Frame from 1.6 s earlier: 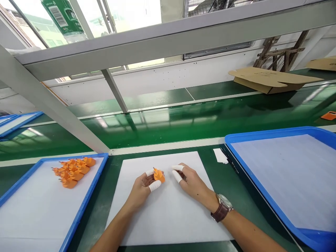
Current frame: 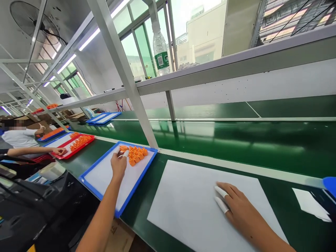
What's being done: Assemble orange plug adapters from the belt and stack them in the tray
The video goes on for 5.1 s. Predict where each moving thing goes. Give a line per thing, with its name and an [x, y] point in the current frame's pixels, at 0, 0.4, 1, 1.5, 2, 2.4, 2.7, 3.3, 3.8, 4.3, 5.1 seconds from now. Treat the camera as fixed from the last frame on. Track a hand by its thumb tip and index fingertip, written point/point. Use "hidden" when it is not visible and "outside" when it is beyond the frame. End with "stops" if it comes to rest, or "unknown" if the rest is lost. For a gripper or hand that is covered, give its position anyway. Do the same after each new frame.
orange plug adapter: [123, 149] [125, 157] hidden hidden hidden hidden hidden hidden hidden hidden hidden
left hand: [131, 153]/[126, 149] [127, 155]/[126, 156] [187, 179]/[191, 175] [186, 183]/[196, 180] [186, 182]/[194, 181] [187, 181]/[196, 178] [188, 181]/[196, 179] [187, 186]/[192, 190] [187, 187]/[191, 191] [187, 186]/[191, 189] [192, 182]/[198, 179]
right hand: [228, 206]/[223, 206] [226, 205]/[225, 208] [223, 198]/[217, 192] [218, 195]/[210, 180] [221, 176]/[217, 165] [219, 180]/[215, 168] [238, 182]/[236, 171] [227, 176]/[230, 164] [233, 185]/[257, 184] [213, 193]/[212, 177] [222, 205]/[220, 197]

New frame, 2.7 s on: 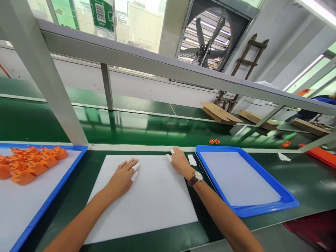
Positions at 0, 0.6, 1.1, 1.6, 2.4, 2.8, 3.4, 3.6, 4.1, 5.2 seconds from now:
orange plug adapter: [214, 141] [214, 141] [214, 141] [214, 141] [214, 141] [214, 141] [214, 141] [214, 137] [226, 155] [154, 163]
left hand: [130, 175]/[138, 171] [129, 181]/[134, 183] [129, 181]/[133, 184] [129, 181]/[133, 183] [134, 175]/[140, 170] [146, 159]/[152, 153] [181, 143]/[181, 135] [182, 141]/[181, 136] [172, 166]/[167, 157] [147, 174]/[151, 168]
right hand: [167, 162]/[166, 154] [161, 160]/[163, 150] [165, 165]/[175, 160] [153, 177]/[151, 164] [159, 184]/[157, 178] [153, 174]/[154, 174] [154, 178]/[157, 177] [154, 178]/[157, 177] unknown

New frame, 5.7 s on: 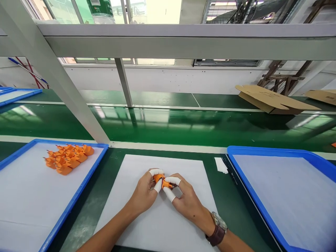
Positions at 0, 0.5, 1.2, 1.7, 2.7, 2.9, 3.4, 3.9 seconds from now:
orange plug adapter: [163, 182] [167, 181] [170, 180] [168, 178] [170, 171] [166, 170] [74, 171] hidden
left hand: [162, 181]/[164, 175] [162, 178]/[164, 176] [163, 187]/[168, 176] [164, 188]/[167, 182] [159, 173]/[162, 171] [152, 166]/[157, 168] [98, 163]/[90, 155] unknown
right hand: [168, 189]/[164, 183] [169, 190]/[165, 184] [170, 183]/[167, 178] [170, 184]/[169, 182] [177, 179]/[175, 178] [172, 185]/[172, 177] [172, 185]/[170, 179] [171, 185]/[172, 184]

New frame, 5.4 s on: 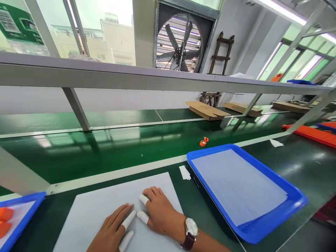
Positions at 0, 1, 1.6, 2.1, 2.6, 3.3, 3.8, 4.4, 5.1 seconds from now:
orange plug adapter: [204, 142] [204, 142] [204, 142] [204, 142] [175, 147] [107, 226] [121, 225] [127, 216] [127, 215]
right hand: [143, 215]/[143, 207] [148, 216]/[145, 213] [144, 220]/[145, 212] [159, 178]/[157, 174] [168, 153]/[171, 150] [136, 223]/[122, 216] [134, 220]/[130, 212] [138, 214]/[134, 207] [136, 218]/[130, 215]

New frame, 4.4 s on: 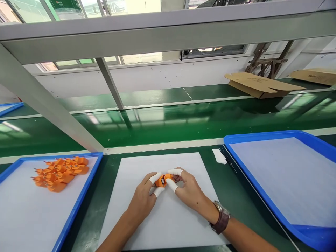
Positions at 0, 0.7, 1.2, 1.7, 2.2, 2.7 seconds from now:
orange plug adapter: [164, 180] [162, 176] [161, 178] [136, 171] [64, 187] [64, 187]
left hand: [160, 187]/[163, 173] [162, 185]/[166, 178] [161, 184]/[160, 172] [141, 172]/[137, 162] [68, 190]/[64, 184] [90, 184]/[93, 175]
right hand: [170, 180]/[167, 174] [169, 183]/[164, 179] [174, 169]/[172, 179] [169, 192]/[164, 187] [168, 191]/[167, 192] [169, 190]/[169, 193]

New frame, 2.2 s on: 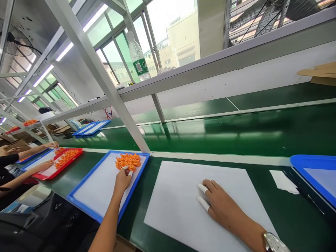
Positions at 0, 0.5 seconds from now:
left hand: [131, 172]/[129, 168] [144, 171]/[145, 165]

